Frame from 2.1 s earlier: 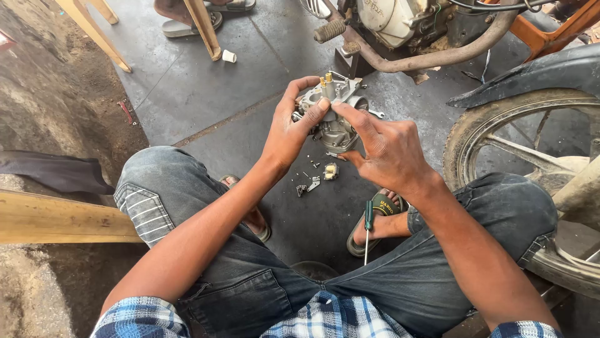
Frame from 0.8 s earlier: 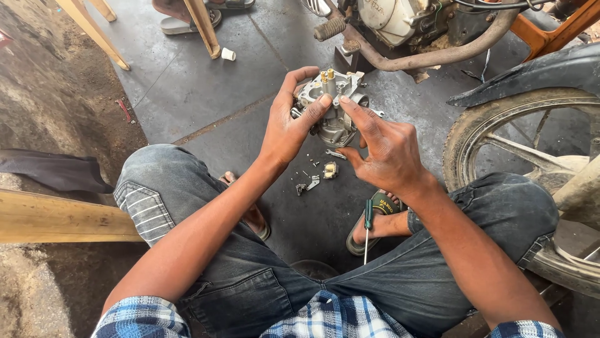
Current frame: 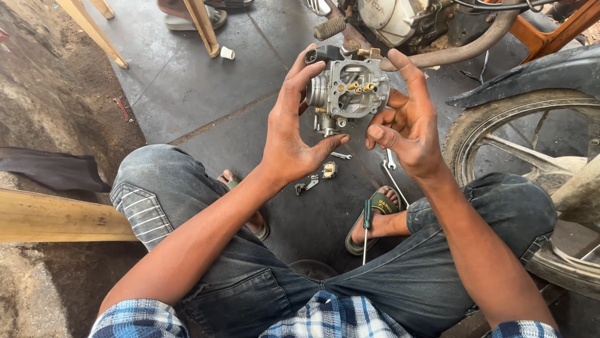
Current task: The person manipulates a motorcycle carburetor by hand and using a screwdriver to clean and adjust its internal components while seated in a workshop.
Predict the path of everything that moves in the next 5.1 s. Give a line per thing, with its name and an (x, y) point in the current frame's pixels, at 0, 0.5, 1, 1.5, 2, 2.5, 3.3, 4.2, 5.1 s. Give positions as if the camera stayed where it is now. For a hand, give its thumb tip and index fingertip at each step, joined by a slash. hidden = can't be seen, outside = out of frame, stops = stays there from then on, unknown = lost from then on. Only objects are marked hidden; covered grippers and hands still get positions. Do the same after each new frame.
metal motorcycle carburetor: (349, 90) (351, 94) (343, 97) (344, 108) (344, 107) (354, 114) stops
left hand: (351, 138)/(320, 64) (350, 142)/(323, 61) (339, 145)/(321, 61) (338, 150)/(331, 68) (329, 145)/(329, 66) (345, 159)/(342, 76) (332, 148)/(339, 94) (338, 145)/(340, 97) (338, 144)/(341, 93)
right hand: (369, 128)/(396, 53) (380, 132)/(394, 54) (362, 155)/(389, 63) (361, 160)/(386, 66) (353, 153)/(380, 69) (358, 145)/(383, 71) (365, 153)/(385, 70) (360, 150)/(381, 72) (361, 149)/(381, 70)

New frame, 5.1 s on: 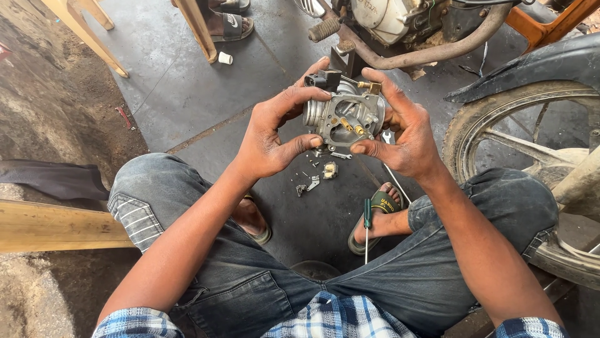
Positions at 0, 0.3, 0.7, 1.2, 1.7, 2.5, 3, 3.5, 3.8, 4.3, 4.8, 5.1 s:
metal motorcycle carburetor: (344, 115) (345, 115) (345, 115) (345, 116) (345, 117) (346, 116) (345, 118) (342, 118) (332, 121) (328, 123) (325, 120) (326, 109)
left hand: (325, 148)/(327, 96) (325, 147)/(327, 96) (329, 149)/(327, 99) (328, 149)/(329, 98) (329, 149)/(329, 97) (330, 150)/(329, 99) (329, 149)/(335, 106) (328, 146)/(335, 103) (346, 163)/(341, 96) (345, 164)/(313, 72) (343, 155)/(302, 64) (345, 144)/(300, 59)
right hand: (351, 151)/(367, 71) (352, 151)/(367, 72) (377, 147)/(369, 73) (379, 140)/(366, 74) (376, 135)/(365, 74) (387, 126)/(365, 72) (371, 125)/(365, 73) (364, 127)/(363, 73) (345, 138)/(350, 82) (337, 152)/(346, 87) (338, 145)/(348, 85) (348, 133)/(358, 83)

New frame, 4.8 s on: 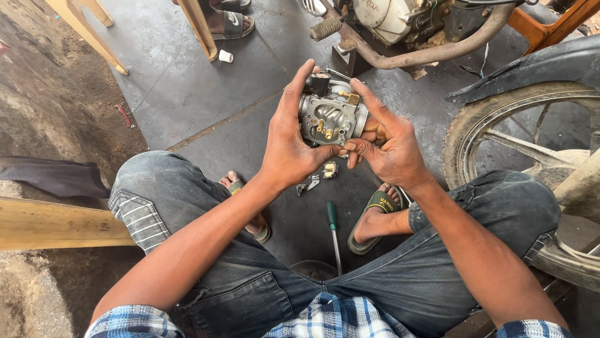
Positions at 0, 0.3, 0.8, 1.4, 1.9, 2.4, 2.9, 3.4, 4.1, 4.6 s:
metal motorcycle carburetor: (331, 117) (332, 107) (336, 112) (343, 120) (342, 136) (333, 133) (325, 141) (309, 128) (305, 109) (306, 114)
left hand: (349, 153)/(310, 61) (350, 142)/(307, 55) (341, 135)/(318, 67) (349, 155)/(342, 75) (354, 166)/(343, 99) (337, 156)/(324, 118) (328, 161)/(315, 130) (313, 145)/(297, 115) (308, 126)/(299, 97) (308, 131)/(301, 104)
right hand: (344, 143)/(355, 83) (353, 131)/(365, 80) (374, 122)/(368, 73) (367, 104)/(360, 101) (355, 114)/(352, 117) (356, 91)/(354, 95) (339, 126)/(339, 117) (333, 130)/(329, 127) (305, 147)/(309, 134) (304, 148)/(305, 136)

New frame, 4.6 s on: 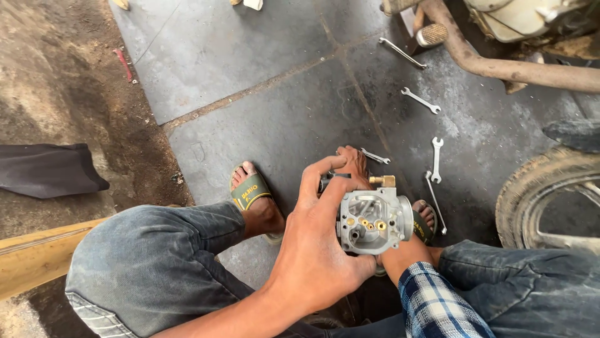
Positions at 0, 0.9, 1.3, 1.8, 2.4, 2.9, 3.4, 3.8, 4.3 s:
metal motorcycle carburetor: (368, 220) (409, 251) (410, 270) (403, 268) (396, 259) stops
small brass carburetor jet: hidden hidden (455, 308) (438, 310) (431, 303) (428, 302) (425, 293) (423, 289) (426, 294)
left hand: (368, 253)/(362, 197) (403, 283)/(401, 222) (398, 296)/(408, 244) (395, 300)/(397, 242) (389, 281)/(390, 234) (391, 280)/(389, 237) (389, 285)/(390, 235) stops
right hand: (331, 169)/(335, 152) (462, 136)/(459, 124) (464, 310)/(470, 302) (453, 312)/(455, 308) (437, 301)/(443, 299) (433, 306)/(436, 297) (434, 299)/(435, 291) (436, 292)/(435, 290) (435, 293)/(442, 298)

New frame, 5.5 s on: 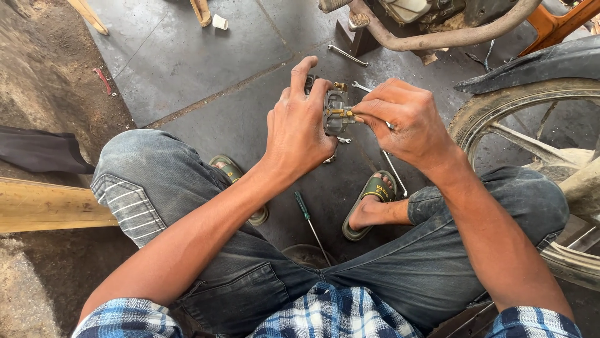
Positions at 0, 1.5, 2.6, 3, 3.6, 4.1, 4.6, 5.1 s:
metal motorcycle carburetor: (334, 111) (336, 114) (348, 121) (341, 114) (350, 119) (356, 120) (355, 129) (338, 118)
small brass carburetor jet: (348, 113) (348, 122) (354, 120) (351, 108) (359, 112) (367, 109) (361, 122) (347, 116)
left hand: (325, 133)/(327, 88) (319, 134)/(331, 95) (348, 148)/(344, 96) (343, 140)/(332, 91) (352, 148)/(345, 94) (364, 160)/(353, 81) (353, 162)/(360, 103) (334, 140)/(327, 91)
right hand: (357, 118)/(355, 110) (353, 128)/(364, 128) (358, 121)/(368, 113) (357, 112)/(357, 100) (362, 117)/(364, 105) (372, 113)/(374, 100) (366, 125)/(366, 113) (353, 116)/(353, 108)

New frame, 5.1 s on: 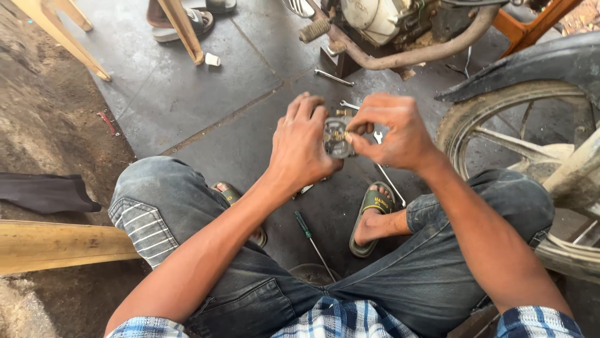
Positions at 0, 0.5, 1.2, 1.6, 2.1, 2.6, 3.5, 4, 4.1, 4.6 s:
small brass carburetor jet: (345, 134) (337, 134) (331, 136) (334, 136) stops
left hand: (335, 157)/(325, 114) (330, 158)/(322, 117) (334, 163)/(319, 120) (335, 161)/(319, 121) (336, 164)/(322, 122) stops
right hand: (351, 134)/(350, 128) (342, 137)/(348, 128) (335, 142)/(335, 126) (336, 140)/(337, 128) (340, 142)/(338, 130) (338, 145)/(339, 133) (334, 146)/(338, 132) (337, 150)/(338, 129) (337, 145)/(338, 132) (337, 145)/(339, 133)

